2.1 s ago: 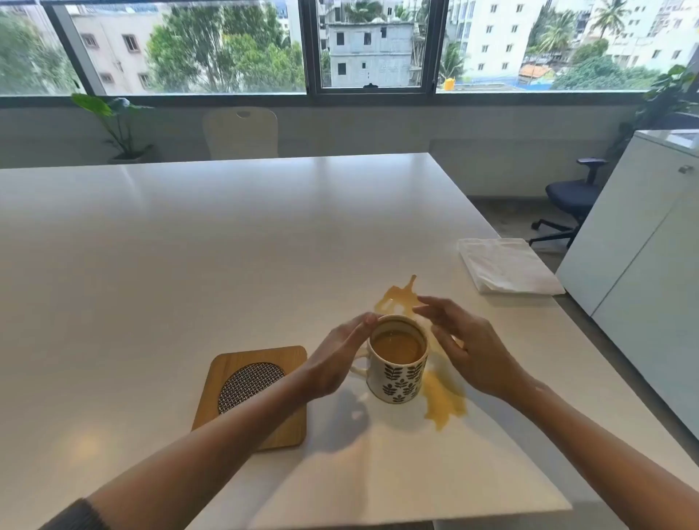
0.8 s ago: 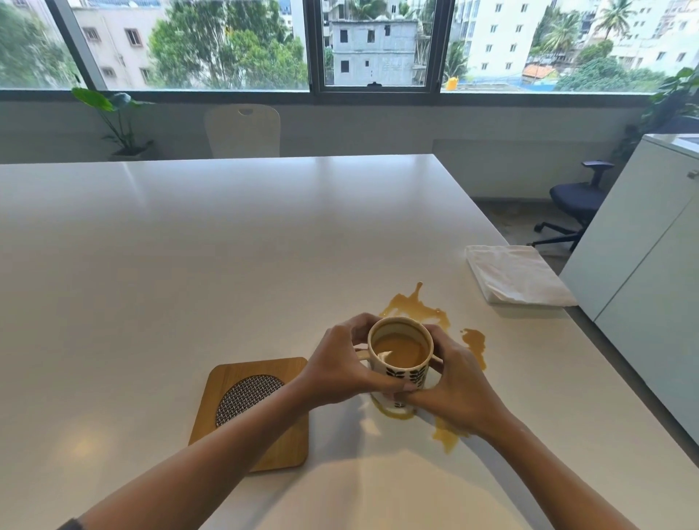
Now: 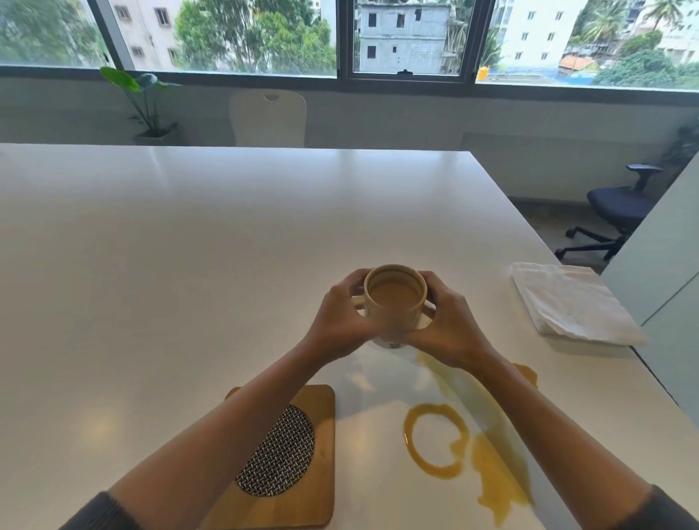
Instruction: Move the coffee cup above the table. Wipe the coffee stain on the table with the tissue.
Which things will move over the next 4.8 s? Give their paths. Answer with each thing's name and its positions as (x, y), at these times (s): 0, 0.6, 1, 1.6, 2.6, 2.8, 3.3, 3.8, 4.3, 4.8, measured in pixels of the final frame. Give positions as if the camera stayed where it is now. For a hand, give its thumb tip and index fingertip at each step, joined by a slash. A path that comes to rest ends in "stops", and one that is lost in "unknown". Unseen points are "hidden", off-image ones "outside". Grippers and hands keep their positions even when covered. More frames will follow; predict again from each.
leaf-patterned coffee mug: (394, 305) (367, 296) (369, 299) (383, 309) stops
white paper tissue: (573, 302) (573, 302) (573, 302) (573, 302) (573, 297) (593, 283) (542, 338) (546, 364) (587, 350) (560, 376)
left hand: (408, 321)/(386, 274) (386, 313)/(363, 276) (388, 313)/(364, 276) (417, 298)/(408, 279) (461, 321)/(461, 318) (464, 325)/(463, 320) (535, 355)/(493, 309) (527, 351)/(522, 342) (431, 361)/(419, 348) (424, 355)/(401, 339)
right hand: (383, 332)/(397, 278) (361, 323)/(374, 276) (362, 324)/(373, 278) (491, 336)/(506, 291) (606, 304)/(593, 296) (640, 291)/(627, 278) (626, 311)/(604, 306) (579, 362)/(567, 329) (656, 400)/(612, 343) (533, 385)/(532, 353)

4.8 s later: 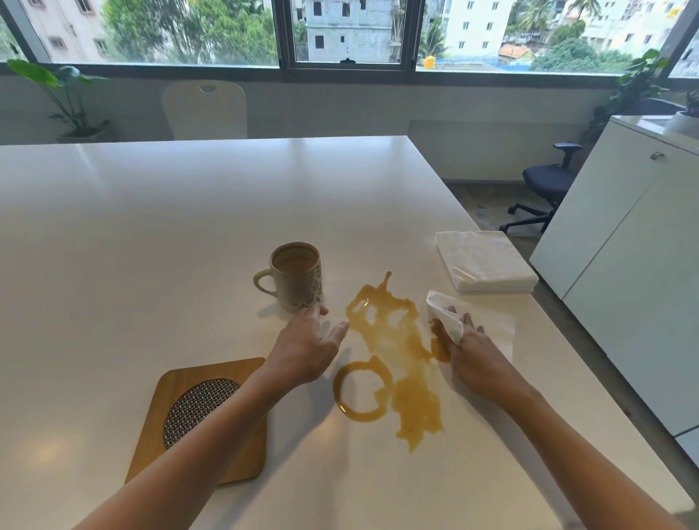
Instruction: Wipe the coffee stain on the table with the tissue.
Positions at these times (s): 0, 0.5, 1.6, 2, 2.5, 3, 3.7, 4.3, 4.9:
white paper tissue: (472, 325) (436, 335) (420, 288) (392, 296) (413, 248) (387, 261) (365, 299) (365, 360) (412, 341)
left hand: (347, 318)/(329, 308) (351, 313)/(332, 306) (350, 304)/(328, 302) (348, 304)/(328, 304) (350, 304)/(327, 302) (344, 304)/(322, 301) (342, 296)/(328, 306) (336, 300)/(327, 308) (333, 311)/(327, 328)
right hand: (445, 333)/(446, 307) (419, 349)/(403, 332) (421, 289)/(412, 316) (393, 296)/(385, 319) (420, 250)/(418, 266) (390, 265)/(390, 289) (366, 311)/(360, 326) (370, 380)/(356, 384) (422, 351)/(414, 360)

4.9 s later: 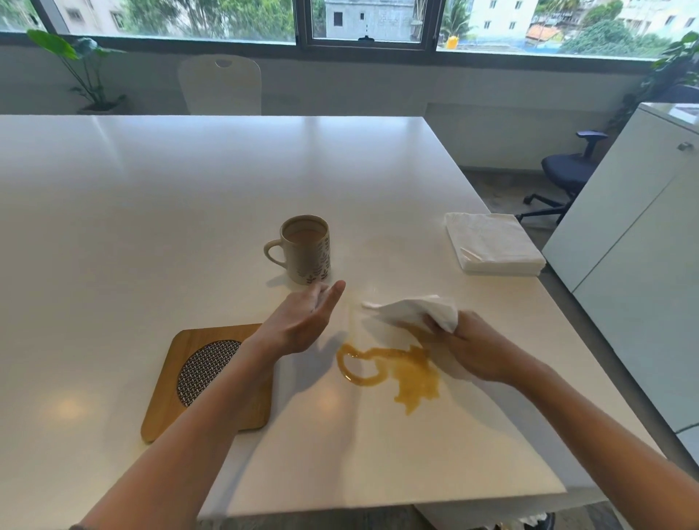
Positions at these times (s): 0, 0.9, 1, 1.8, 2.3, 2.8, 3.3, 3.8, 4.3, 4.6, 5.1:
white paper tissue: (415, 313) (362, 355) (362, 365) (378, 412) (419, 323) (427, 329) (427, 320) (423, 343) (423, 356) (462, 315) (456, 331)
left hand: (340, 281)/(334, 299) (344, 284)/(336, 292) (345, 285)/(334, 290) (376, 319)/(389, 315) (377, 302)/(400, 315) (381, 355)/(396, 315) (371, 336)/(389, 312) (382, 346)/(384, 312) (394, 334)/(395, 292) (358, 314)/(359, 292) (324, 312)/(320, 296)
right hand: (425, 323)/(416, 331) (366, 391)/(335, 366) (373, 401)/(339, 379) (426, 422)/(397, 426) (458, 331)/(436, 318) (456, 325)/(440, 310) (469, 328)/(455, 310) (485, 330)/(458, 326) (431, 364)/(423, 345) (481, 326)/(474, 321) (486, 362)/(476, 322)

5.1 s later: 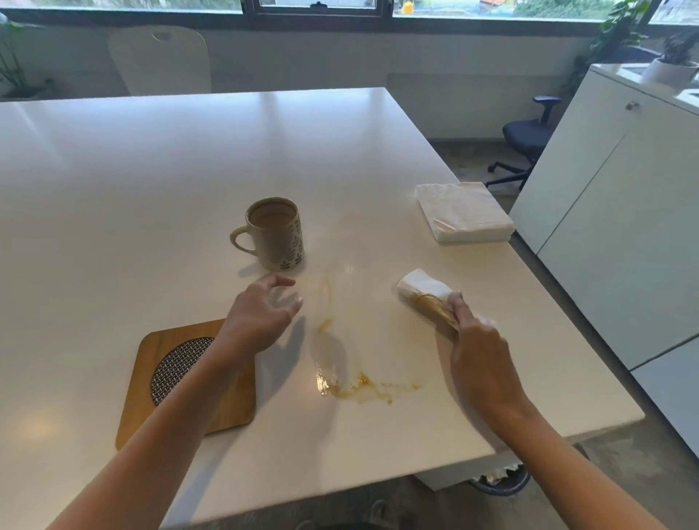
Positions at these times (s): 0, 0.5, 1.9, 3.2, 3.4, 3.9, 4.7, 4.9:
white paper tissue: (435, 303) (391, 334) (400, 229) (329, 227) (327, 233) (321, 251) (322, 287) (328, 271)
left hand: (301, 298)/(295, 281) (294, 305)/(287, 282) (286, 290)/(287, 282) (286, 291)/(288, 280) (284, 294)/(290, 282) (274, 297)/(286, 283) (252, 305)/(284, 295) (249, 305)/(285, 285)
right hand: (465, 329)/(454, 292) (423, 370)/(413, 325) (409, 240)/(403, 246) (352, 235)/(353, 217) (347, 247)/(354, 227) (340, 273)/(339, 245) (354, 299)/(341, 281) (355, 287)/(342, 271)

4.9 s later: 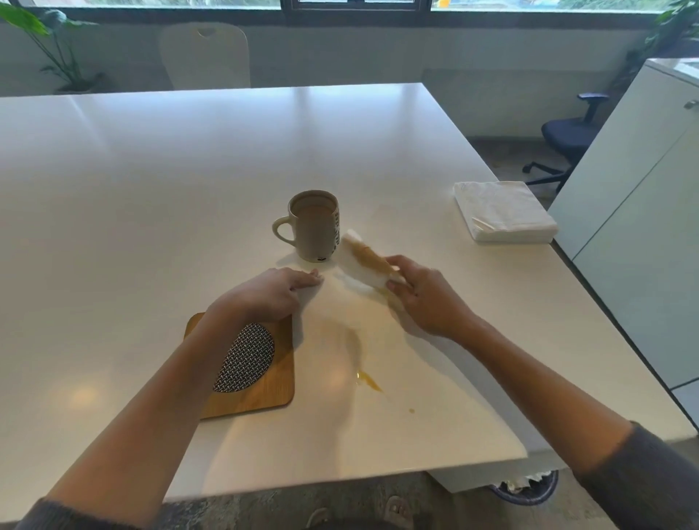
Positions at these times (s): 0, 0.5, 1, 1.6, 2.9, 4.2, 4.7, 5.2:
white paper tissue: (366, 263) (333, 318) (334, 373) (375, 428) (398, 425) (424, 294) (435, 293) (422, 278)
left hand: (289, 292)/(322, 276) (322, 256)/(319, 282) (325, 264)/(318, 277) (321, 273)/(322, 276) (325, 274)/(322, 278) (418, 275)/(425, 277) (425, 290)/(430, 278) (421, 272)/(428, 263)
right hand: (392, 281)/(379, 264) (367, 313)/(341, 309) (381, 351)/(345, 349) (413, 407)/(384, 392) (434, 434)/(404, 395) (433, 307)/(424, 285) (443, 305)/(434, 278) (463, 283)/(455, 263)

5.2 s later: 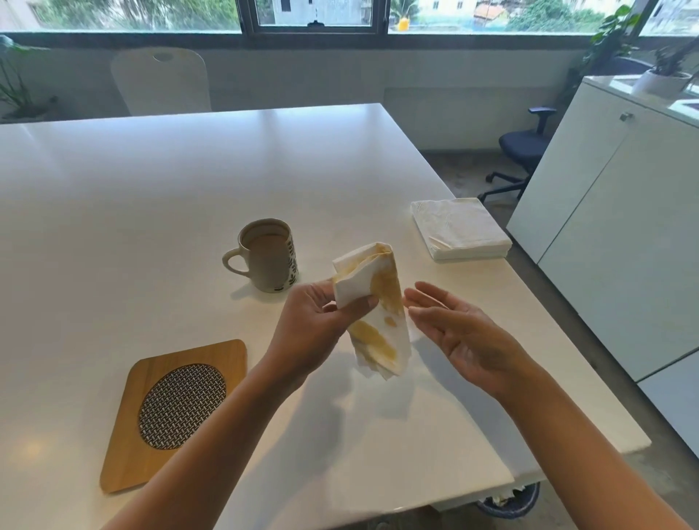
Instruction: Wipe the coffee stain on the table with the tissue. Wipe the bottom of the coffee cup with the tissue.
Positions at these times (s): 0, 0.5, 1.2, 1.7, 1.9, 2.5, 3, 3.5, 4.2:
white paper tissue: (372, 309) (358, 299) (341, 301) (354, 307) (359, 309) (385, 335) (380, 320) (418, 288) (395, 290)
left hand: (372, 303)/(377, 294) (351, 292)/(356, 289) (336, 284)/(349, 282) (347, 289)/(355, 287) (351, 293)/(359, 286) (363, 344)/(390, 312) (380, 359)/(391, 328) (281, 245)/(253, 214) (297, 254)/(263, 242)
right hand: (413, 313)/(409, 289) (423, 323)/(418, 294) (431, 312)/(415, 292) (394, 327)/(381, 344) (384, 344)/(374, 347) (403, 336)/(380, 337) (392, 327)/(375, 327) (421, 290)/(413, 288) (393, 297)/(388, 295)

